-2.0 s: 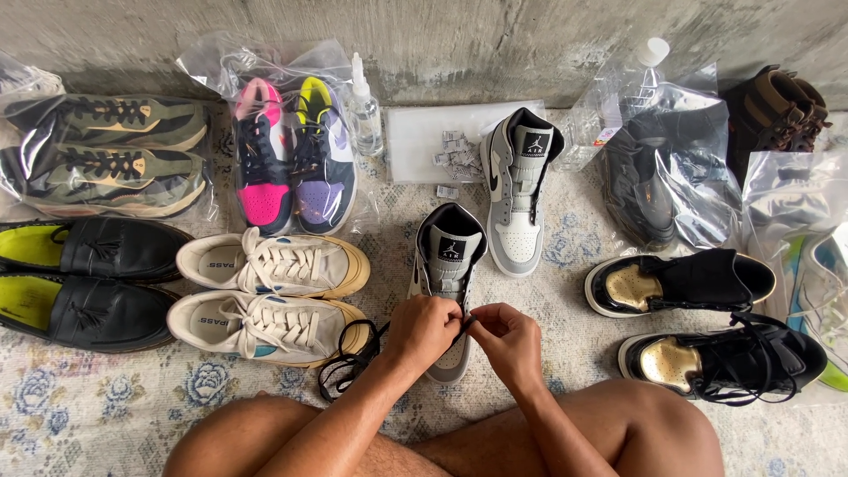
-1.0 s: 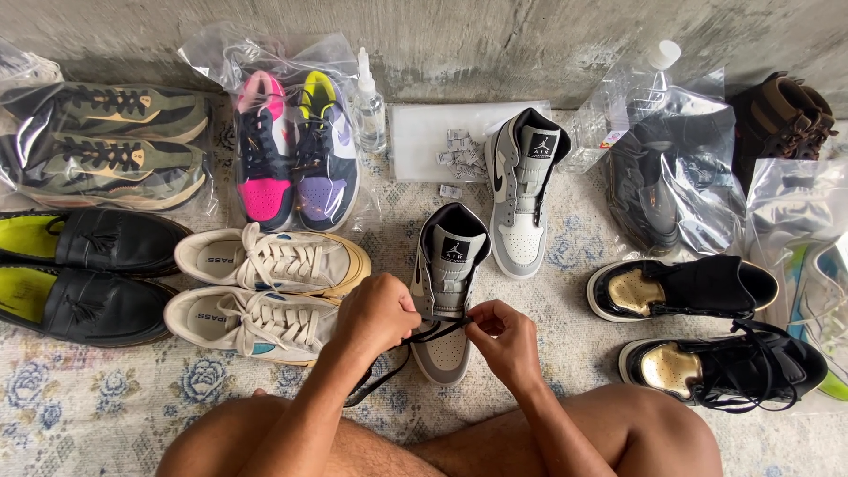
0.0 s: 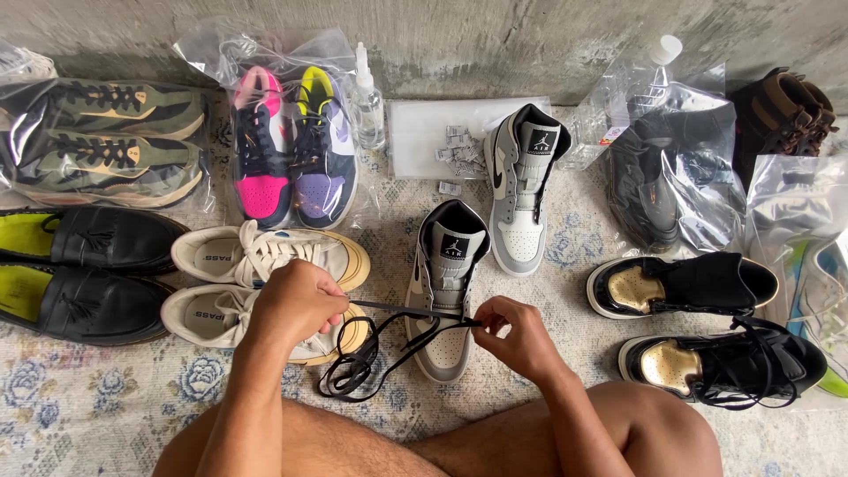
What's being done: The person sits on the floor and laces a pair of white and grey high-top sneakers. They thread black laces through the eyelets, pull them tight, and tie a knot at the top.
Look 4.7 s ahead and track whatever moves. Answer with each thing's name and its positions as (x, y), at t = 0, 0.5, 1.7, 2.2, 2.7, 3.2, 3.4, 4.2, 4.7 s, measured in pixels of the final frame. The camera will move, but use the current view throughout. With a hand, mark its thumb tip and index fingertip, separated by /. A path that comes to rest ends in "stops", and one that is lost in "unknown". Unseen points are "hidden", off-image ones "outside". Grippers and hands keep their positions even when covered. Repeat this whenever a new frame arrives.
black shoelace: (378, 344) (380, 343) (416, 347) (419, 365) (434, 326) (430, 324) (420, 335) (447, 337) (448, 338)
left hand: (337, 310)/(338, 311) (335, 308)/(338, 308) (449, 275)/(447, 315) (450, 323)/(445, 329) (428, 316)/(418, 331) (415, 316)/(407, 334) (418, 317)/(408, 333) (439, 339)/(436, 355) (441, 345)/(437, 358)
right hand: (474, 331)/(476, 322) (512, 334)/(510, 325) (471, 341)/(453, 337) (492, 366)/(481, 359) (473, 330)/(471, 322) (473, 330)/(470, 315) (476, 321)/(476, 304) (483, 334)/(471, 324) (476, 321)/(473, 326)

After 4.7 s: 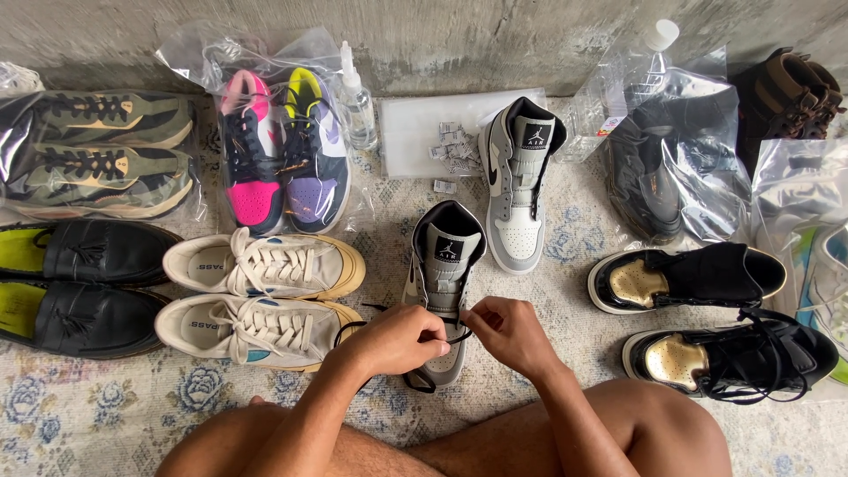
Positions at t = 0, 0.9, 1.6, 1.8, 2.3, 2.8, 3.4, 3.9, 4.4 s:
black shoelace: (444, 341) (453, 342) (439, 320) (437, 324) (414, 346) (449, 343) (459, 324) (451, 319) (444, 328)
left hand: (436, 349)/(432, 362) (439, 358)/(438, 371) (420, 325)/(421, 316) (424, 331)/(427, 322) (429, 305)/(434, 290) (422, 342)/(411, 337) (430, 312)/(429, 326) (442, 310)/(441, 324) (443, 304)/(445, 324)
right hand: (473, 322)/(470, 327) (496, 299)/(489, 344) (456, 330)/(444, 312) (441, 339)/(434, 317) (459, 343)/(458, 338) (478, 311)/(470, 323) (475, 306)/(464, 310) (463, 303)/(451, 307) (459, 318)/(451, 316)

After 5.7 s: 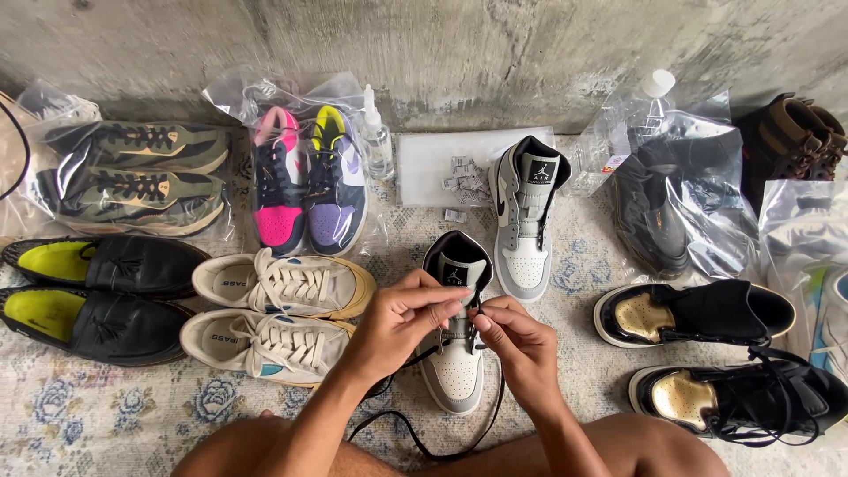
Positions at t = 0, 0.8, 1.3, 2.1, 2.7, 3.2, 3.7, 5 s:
black shoelace: (450, 344) (457, 348) (459, 353) (456, 351) (422, 359) (421, 350) (472, 352) (457, 454)
left hand: (455, 312)/(467, 295) (477, 322)/(491, 301) (477, 321)/(495, 309) (464, 315)/(470, 307) (440, 309)/(442, 303) (352, 287)/(355, 280) (494, 328)/(500, 327) (552, 327)/(563, 322)
right hand: (480, 326)/(470, 315) (474, 327)/(465, 320) (473, 333)/(464, 325) (462, 340)/(463, 342) (474, 360)/(483, 362) (480, 358)/(485, 372) (474, 360)/(487, 357) (451, 365)/(480, 318)

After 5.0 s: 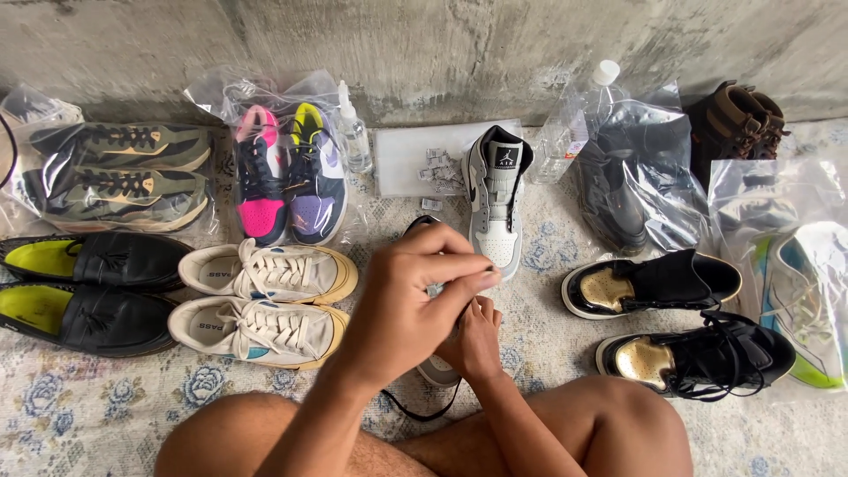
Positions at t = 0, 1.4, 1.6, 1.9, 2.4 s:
black shoelace: (427, 411) hidden (207, 249) (410, 328) (426, 323)
right hand: (427, 342)/(453, 298) (407, 341)/(459, 277) (410, 339)/(458, 275) (417, 351)/(457, 260) (447, 315)/(433, 309)

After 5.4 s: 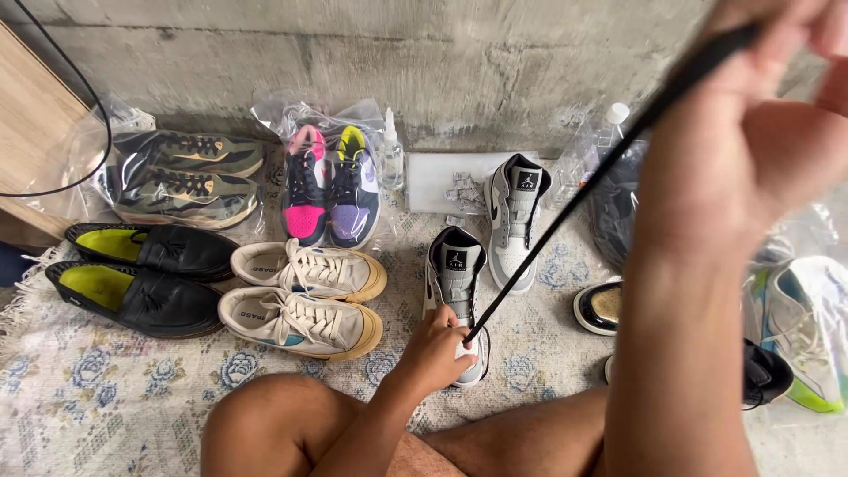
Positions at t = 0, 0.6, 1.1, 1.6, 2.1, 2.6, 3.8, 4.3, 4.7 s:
black shoelace: (570, 209) (482, 336) (473, 385) (470, 304) (457, 314) (452, 331) (448, 328) (445, 321) (447, 318)
left hand: (472, 357)/(463, 344) (488, 458)/(473, 454) (492, 452)/(496, 474) (461, 245)/(468, 264) (433, 317)/(422, 313) (434, 342)/(419, 336) (446, 356)/(438, 347) (473, 384)/(472, 342) (494, 377)/(472, 349)
right hand: outside (527, 158)/(516, 154) (465, 338)/(452, 337) (472, 337)/(467, 352) (460, 351)/(476, 355) (462, 353)/(477, 351) (471, 333)/(471, 342) (470, 322)/(478, 338) (467, 321)/(474, 341)

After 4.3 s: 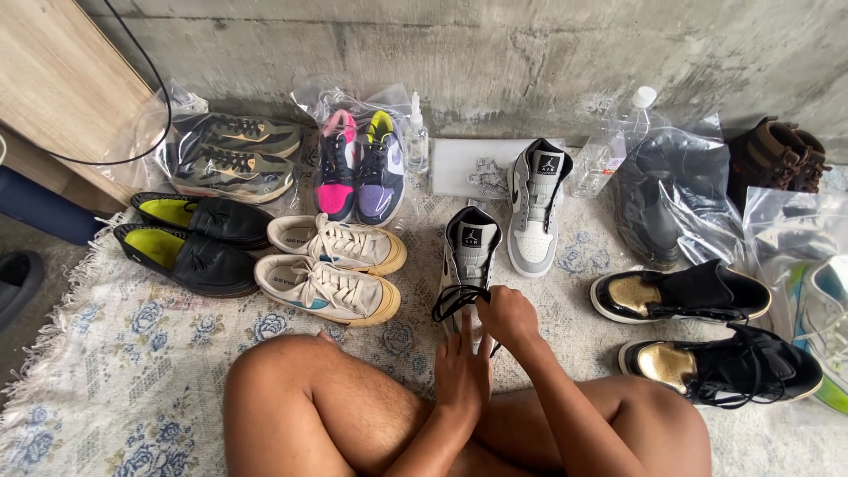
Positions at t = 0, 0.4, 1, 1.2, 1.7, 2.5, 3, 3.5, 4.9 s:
black shoelace: (458, 299) (460, 295) (461, 284) (468, 286) (461, 283) (489, 282) (505, 288) (507, 307) (548, 321)
left hand: (484, 362)/(484, 321) (505, 355)/(484, 327) (480, 360)/(476, 331) (471, 368)/(481, 338) (484, 365)/(489, 326) (468, 337)/(467, 320) (463, 315)/(466, 315) (457, 315)/(458, 311) (448, 318)/(465, 308)
right hand: (483, 301)/(490, 317) (478, 298)/(485, 318) (479, 289)/(481, 304) (479, 282)/(482, 300) (471, 286)/(475, 302) (507, 287)/(505, 301) (527, 280)/(535, 303) (546, 316)/(548, 337) (491, 304)/(480, 298)

